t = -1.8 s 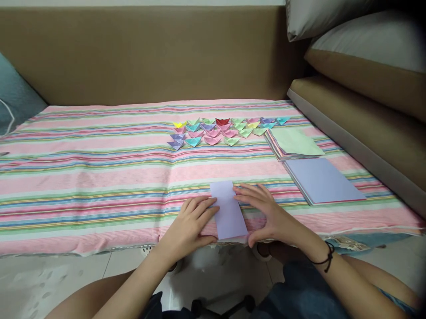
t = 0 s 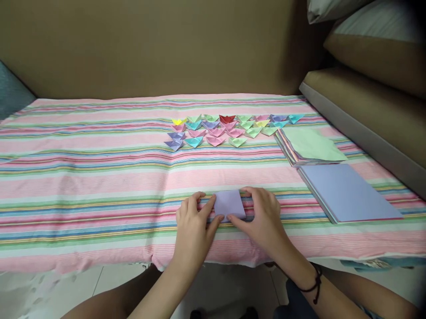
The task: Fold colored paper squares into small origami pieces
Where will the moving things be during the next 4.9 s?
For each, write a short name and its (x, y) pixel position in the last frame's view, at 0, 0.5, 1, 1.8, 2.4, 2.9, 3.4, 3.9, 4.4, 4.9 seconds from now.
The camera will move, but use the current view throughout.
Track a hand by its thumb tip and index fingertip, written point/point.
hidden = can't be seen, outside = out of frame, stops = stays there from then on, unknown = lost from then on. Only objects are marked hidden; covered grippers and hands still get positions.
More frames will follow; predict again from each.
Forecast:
folded purple paper sheet: (228, 204) (229, 203) (229, 204) (229, 206) (232, 211) (233, 223) (233, 220) (231, 217) stops
left hand: (218, 214)/(216, 197) (219, 214)/(218, 197) (220, 214)/(217, 197) (214, 217)/(217, 197) (220, 224)/(225, 225) (232, 250)/(240, 234) (234, 242)/(240, 238) (233, 238)/(233, 243) (228, 236)/(245, 221) (235, 233)/(243, 216)
right hand: (233, 212)/(242, 193) (230, 212)/(243, 186) (238, 212)/(245, 187) (246, 212)/(232, 199) (246, 219)/(241, 210) (264, 233)/(254, 237) (267, 250)/(259, 237) (260, 228)/(264, 235) (254, 221)/(265, 230) (253, 219)/(265, 228)

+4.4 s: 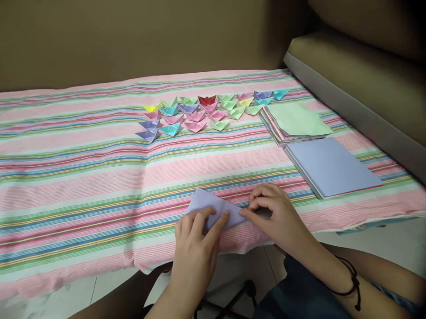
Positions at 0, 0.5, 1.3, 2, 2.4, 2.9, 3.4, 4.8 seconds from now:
folded purple paper sheet: (214, 209) (214, 208) (214, 206) (214, 206) (214, 208) (211, 209) (215, 207) (223, 208)
left hand: (214, 230)/(230, 212) (221, 225)/(228, 206) (222, 223)/(228, 204) (217, 223)/(227, 207) (206, 239)/(227, 228) (202, 249)/(220, 237) (225, 226)/(231, 219) (223, 224)/(240, 210)
right hand: (240, 209)/(252, 217) (240, 207)/(252, 215) (241, 207)/(253, 213) (235, 208)/(230, 207) (235, 207)/(230, 207) (235, 209)/(231, 208) (235, 210)/(230, 208) (249, 210)/(253, 197)

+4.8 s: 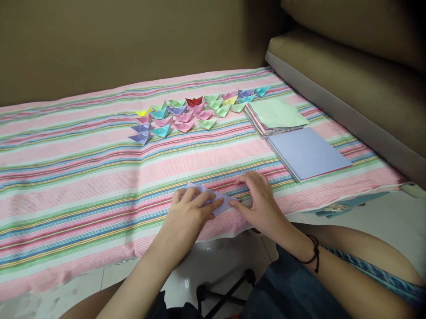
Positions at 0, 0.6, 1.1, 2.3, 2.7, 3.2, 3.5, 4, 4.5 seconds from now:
folded purple paper sheet: (212, 198) (214, 198) (207, 213) (211, 211) (217, 187) (231, 176) stops
left hand: (212, 212)/(227, 198) (213, 214)/(228, 200) (207, 205)/(206, 204) (179, 215)/(178, 201) (175, 213)/(168, 197) (190, 214)/(186, 216) (193, 212)/(189, 218) (194, 211)/(185, 226) (196, 213)/(187, 230)
right hand: (235, 199)/(237, 187) (237, 205)/(230, 198) (226, 202)/(226, 183) (226, 214)/(223, 186) (209, 223)/(201, 191) (211, 193)/(215, 189) (214, 191)/(219, 187) (213, 193)/(220, 190) (215, 191)/(225, 183)

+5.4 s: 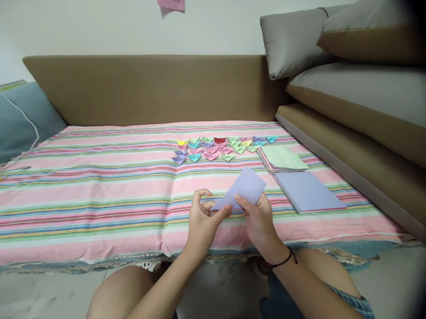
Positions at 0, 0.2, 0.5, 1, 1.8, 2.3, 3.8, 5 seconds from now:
folded purple paper sheet: (242, 191) (244, 189) (245, 187) (242, 189) (247, 187) (239, 189) (228, 187) (232, 183)
left hand: (232, 205)/(211, 197) (228, 202)/(212, 194) (223, 200)/(216, 191) (235, 209)/(213, 193) (223, 206)/(208, 189) (230, 215)/(216, 193) (224, 214)/(223, 194) (225, 198)/(205, 189)
right hand: (236, 195)/(244, 189) (238, 192)/(246, 185) (241, 190)/(249, 182) (234, 196)/(244, 186) (242, 191)/(250, 181) (232, 200)/(244, 180) (246, 190)/(255, 169) (229, 196)/(227, 199)

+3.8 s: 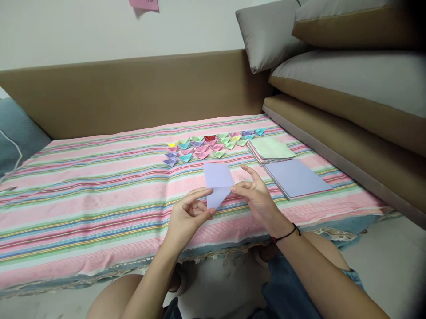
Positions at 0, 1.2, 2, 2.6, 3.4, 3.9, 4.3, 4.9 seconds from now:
folded purple paper sheet: (218, 184) (221, 180) (232, 178) (220, 218) (217, 230) (213, 220) (214, 218) (214, 198)
left hand: (215, 210)/(213, 192) (215, 196)/(195, 189) (186, 187)/(165, 185) (195, 197)/(208, 193) (213, 204)/(195, 187) (198, 196)/(180, 184) (194, 193)/(176, 184) (205, 199)/(186, 181)
right hand: (234, 185)/(243, 164) (219, 193)/(218, 196) (226, 191)/(228, 197) (234, 201)/(221, 197) (215, 209)/(215, 214) (218, 205)/(218, 210) (219, 203)/(220, 207) (226, 194)/(224, 195)

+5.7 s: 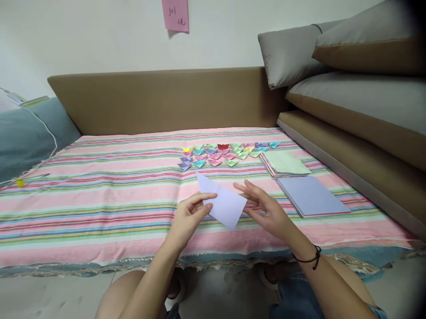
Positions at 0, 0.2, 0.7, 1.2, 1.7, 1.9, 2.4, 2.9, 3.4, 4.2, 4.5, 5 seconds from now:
folded purple paper sheet: (223, 203) (224, 206) (224, 200) (225, 202) (227, 204) (228, 204) (228, 204) (228, 204) (229, 203) (230, 206) stops
left hand: (214, 203)/(215, 195) (220, 214)/(220, 201) (225, 221)/(224, 204) (226, 213)/(224, 203) (232, 220)/(227, 204) (231, 217)/(228, 204) (233, 222)/(229, 204) (232, 222)/(230, 204) (235, 217)/(230, 206) (236, 220)/(236, 203) (235, 219)/(233, 201) (233, 215)/(236, 202)
right hand: (247, 205)/(243, 181) (241, 220)/(231, 208) (240, 214)/(238, 213) (237, 204)/(242, 204) (240, 200)/(246, 205) (240, 200)/(247, 205) (241, 199)/(247, 204) (241, 200)/(249, 203) (243, 199)/(250, 202) (243, 201)/(256, 189) (240, 203)/(250, 188) (236, 206)/(248, 188)

